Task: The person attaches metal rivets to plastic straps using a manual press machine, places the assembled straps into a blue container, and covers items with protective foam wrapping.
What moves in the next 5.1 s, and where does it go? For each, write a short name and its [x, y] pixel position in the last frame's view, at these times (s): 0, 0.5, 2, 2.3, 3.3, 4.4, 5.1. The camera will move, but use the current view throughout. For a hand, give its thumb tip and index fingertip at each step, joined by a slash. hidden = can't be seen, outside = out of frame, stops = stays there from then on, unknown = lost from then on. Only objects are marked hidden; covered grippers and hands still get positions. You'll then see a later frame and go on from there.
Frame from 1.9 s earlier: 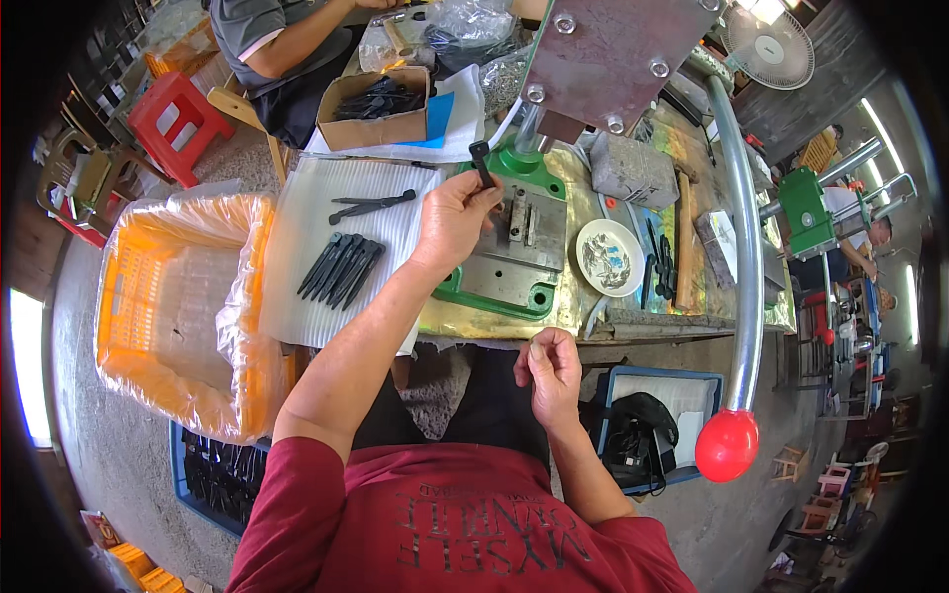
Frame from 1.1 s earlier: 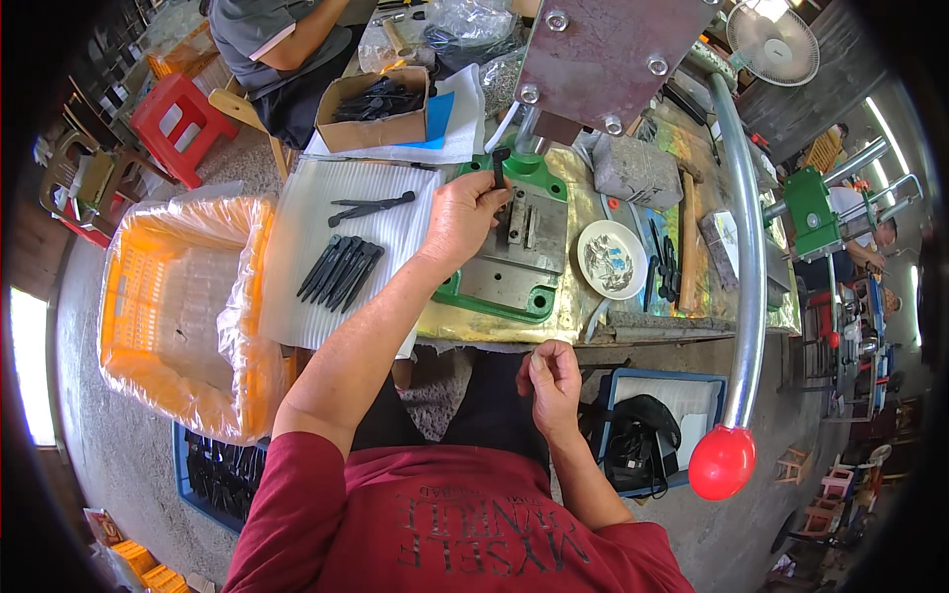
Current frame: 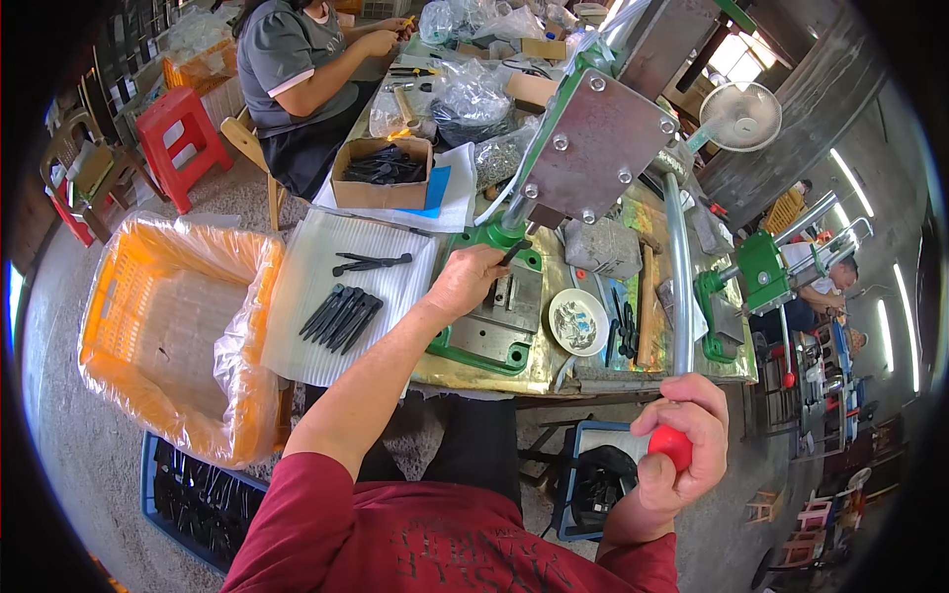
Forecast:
black plastic strap: [506, 259] [504, 260] [504, 256] [503, 248] [412, 268] [342, 310] hidden
left hand: [503, 268]/[500, 261] [503, 270]/[498, 263] [505, 269]/[499, 261] [503, 258]/[498, 252] [426, 277]/[434, 274] [347, 299]/[341, 294] [367, 262]/[367, 249]
right hand: [653, 462]/[680, 418] [676, 440]/[671, 428] [638, 426]/[649, 422] [640, 431]/[647, 423] [699, 453]/[712, 399] [587, 393]/[589, 373] [539, 398]/[536, 385]

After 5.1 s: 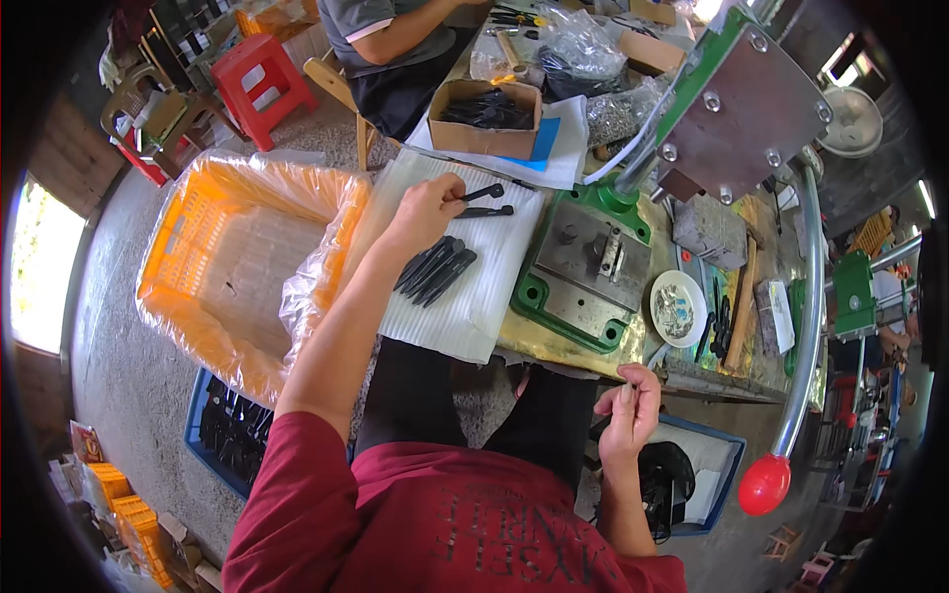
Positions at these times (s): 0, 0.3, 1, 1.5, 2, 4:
black plastic strap: [472, 196] [518, 274] [553, 343] [543, 338] [545, 342] [545, 327]
left hand: [462, 210]/[464, 196] [522, 289]/[525, 268] [564, 359]/[569, 352] [552, 354]/[558, 349] [554, 359]/[559, 356] unknown
right hand: [627, 386]/[627, 371] [589, 374]/[589, 362] [576, 377]/[564, 383] [685, 324]/[689, 322] [680, 316]/[682, 313] [582, 370]/[599, 365]

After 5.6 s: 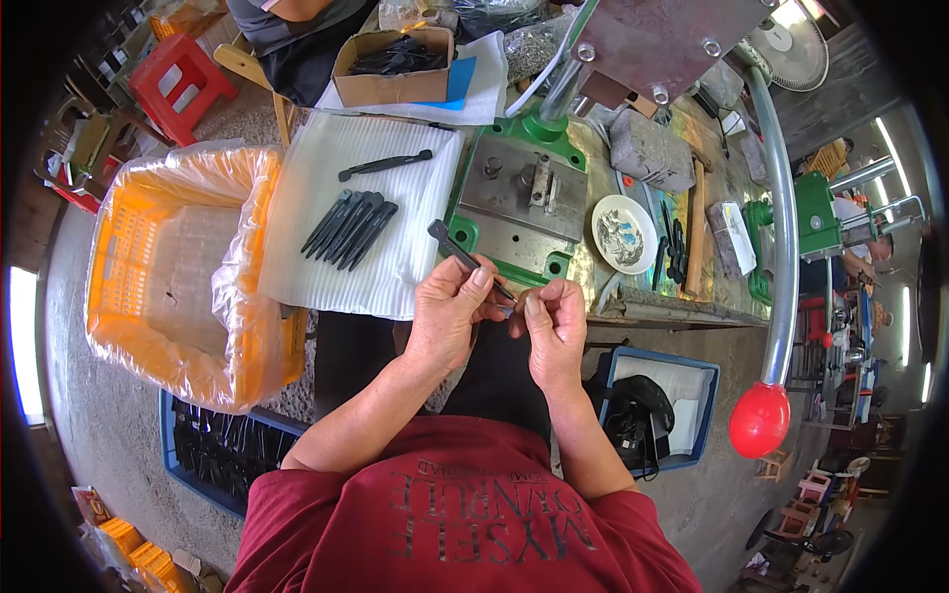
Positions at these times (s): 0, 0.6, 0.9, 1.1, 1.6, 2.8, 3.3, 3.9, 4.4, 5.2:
black plastic strap: [470, 262] [505, 144] [518, 144] [517, 145] [519, 141] [543, 153] [545, 152] [544, 154] [543, 156] [507, 129]
metal press lever with red ball knob: [786, 237] [786, 237] [786, 237] [786, 237] [786, 237] [786, 237] [790, 218] [796, 212] [696, 194] [774, 227]
left hand: [486, 269]/[495, 266] [518, 157]/[518, 155] [525, 155]/[525, 152] [525, 155]/[525, 152] [526, 152]/[526, 150] [541, 164]/[537, 154] [542, 163]/[537, 156] [545, 166]/[537, 158] [542, 168]/[535, 159] [521, 146]/[522, 147]
right hand: [531, 297]/[543, 292] [554, 316]/[563, 312] [560, 322]/[569, 320] [559, 324]/[569, 320] [561, 326]/[570, 325] [729, 356]/[736, 323] [726, 442]/[743, 388] [789, 406]/[752, 393] [602, 303]/[615, 314] [763, 419]/[769, 357]

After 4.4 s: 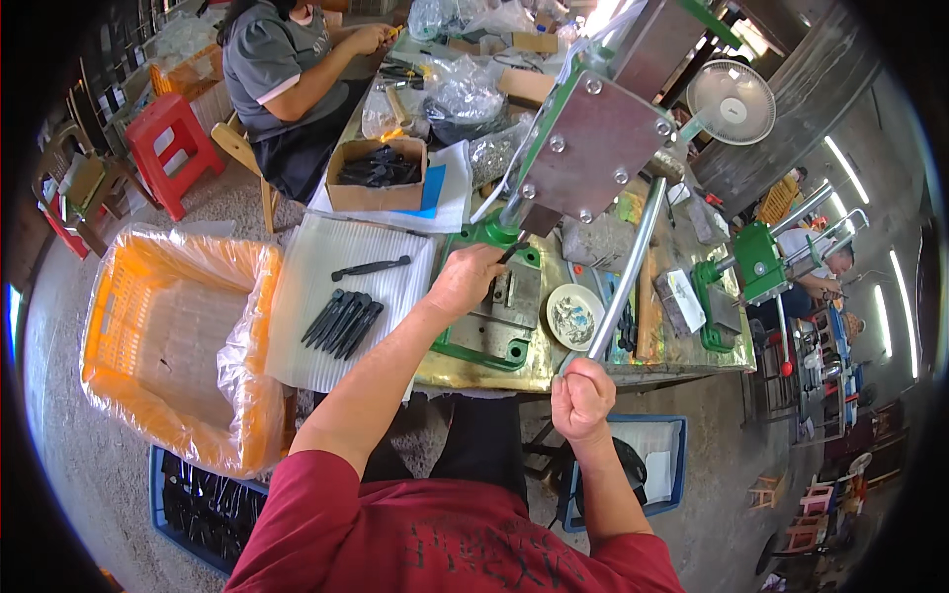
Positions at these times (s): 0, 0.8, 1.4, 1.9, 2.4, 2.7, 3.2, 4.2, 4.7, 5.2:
black plastic strap: [504, 258] [474, 237] [438, 262] [389, 265] [351, 316] [352, 316] hidden hidden hidden hidden
black plastic strap: [381, 265] [381, 265] [381, 265] [381, 265] [381, 265] [381, 265] [382, 264] [465, 357] [492, 389] [481, 400]
metal press lever with red ball knob: [627, 282] [678, 305] stops
left hand: [504, 268]/[497, 261] [486, 251]/[486, 251] [454, 269]/[461, 265] [405, 278]/[409, 273] [360, 337]/[348, 325] [357, 330]/[346, 322] [367, 269]/[365, 261] [443, 372]/[451, 362] [480, 402]/[490, 394] [481, 420]/[480, 420]
right hand: [556, 377]/[567, 385] [696, 446]/[697, 399] [554, 408]/[545, 400] [538, 406]/[530, 401] [537, 404]/[527, 399] [537, 403]/[527, 398] [527, 407]/[520, 402] [517, 385]/[507, 374] [518, 362]/[514, 360] [546, 363]/[542, 358]

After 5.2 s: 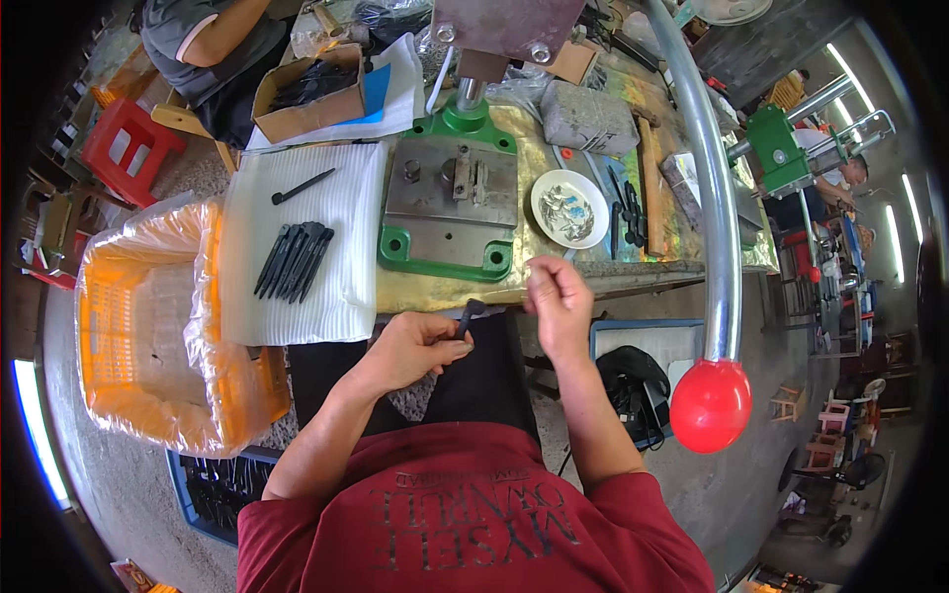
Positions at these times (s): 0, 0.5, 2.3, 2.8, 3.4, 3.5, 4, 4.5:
black plastic strap: [464, 323] [455, 328] [461, 333] [448, 312] [427, 274] stops
left hand: [467, 347]/[468, 347] [461, 349]/[465, 346] [466, 354]/[471, 350] [460, 332]/[467, 330] [438, 280]/[451, 272] [435, 282]/[448, 274] [440, 290]/[451, 287] [444, 285]/[451, 279]
right hand: [537, 269]/[533, 263] [585, 216]/[587, 214] [588, 216]/[588, 209] [592, 214]/[594, 205] [488, 304]/[502, 288] [484, 307]/[501, 290] [479, 313]/[493, 297] [480, 297]/[499, 286]

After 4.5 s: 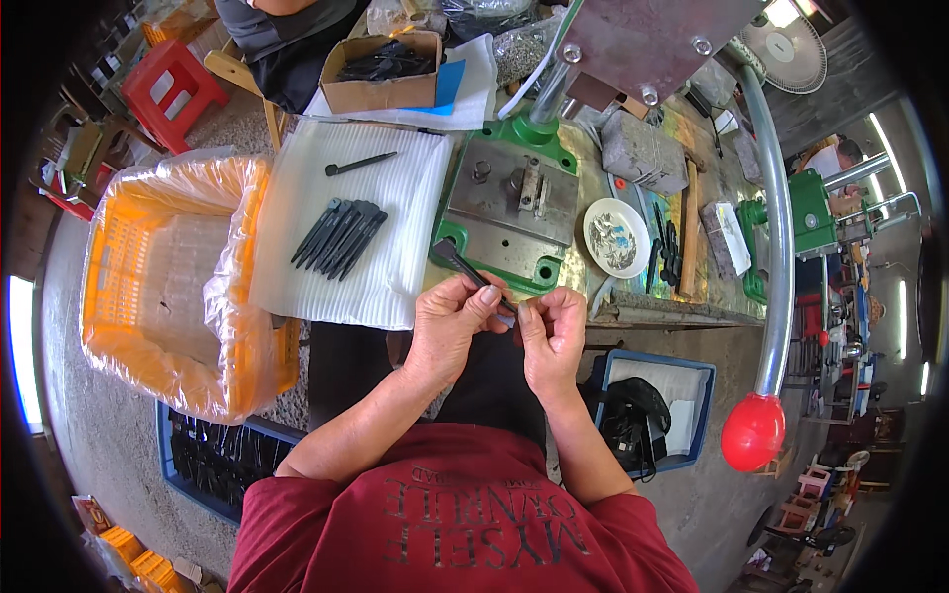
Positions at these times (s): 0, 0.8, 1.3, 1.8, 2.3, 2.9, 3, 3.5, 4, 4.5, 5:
black plastic strap: [476, 277] [504, 145] [507, 145] [506, 145] [531, 160] [534, 157] [535, 157] [540, 160] [531, 159] [490, 139] [424, 161]
metal press lever with red ball knob: [780, 237] [780, 237] [780, 237] [780, 237] [780, 237] [792, 209] [793, 213] [705, 192] [733, 203] [764, 222] [754, 221]
left hand: [494, 289]/[501, 285] [515, 158]/[516, 155] [518, 157]/[517, 155] [516, 157]/[516, 156] [533, 170]/[528, 160] [534, 169]/[528, 157] [533, 172]/[529, 159] [537, 171]/[533, 157] [529, 171]/[526, 159] [506, 158]/[507, 162] [445, 172]/[454, 172]
right hand: [525, 307]/[545, 299] [549, 322]/[558, 317] [553, 326]/[560, 322] [554, 329]/[562, 326] [687, 321]/[687, 305] [707, 472]/[736, 408] [723, 460]/[736, 413] [596, 317]/[612, 327] [627, 392]/[649, 379] [748, 478]/[785, 363] [625, 347]/[615, 326]

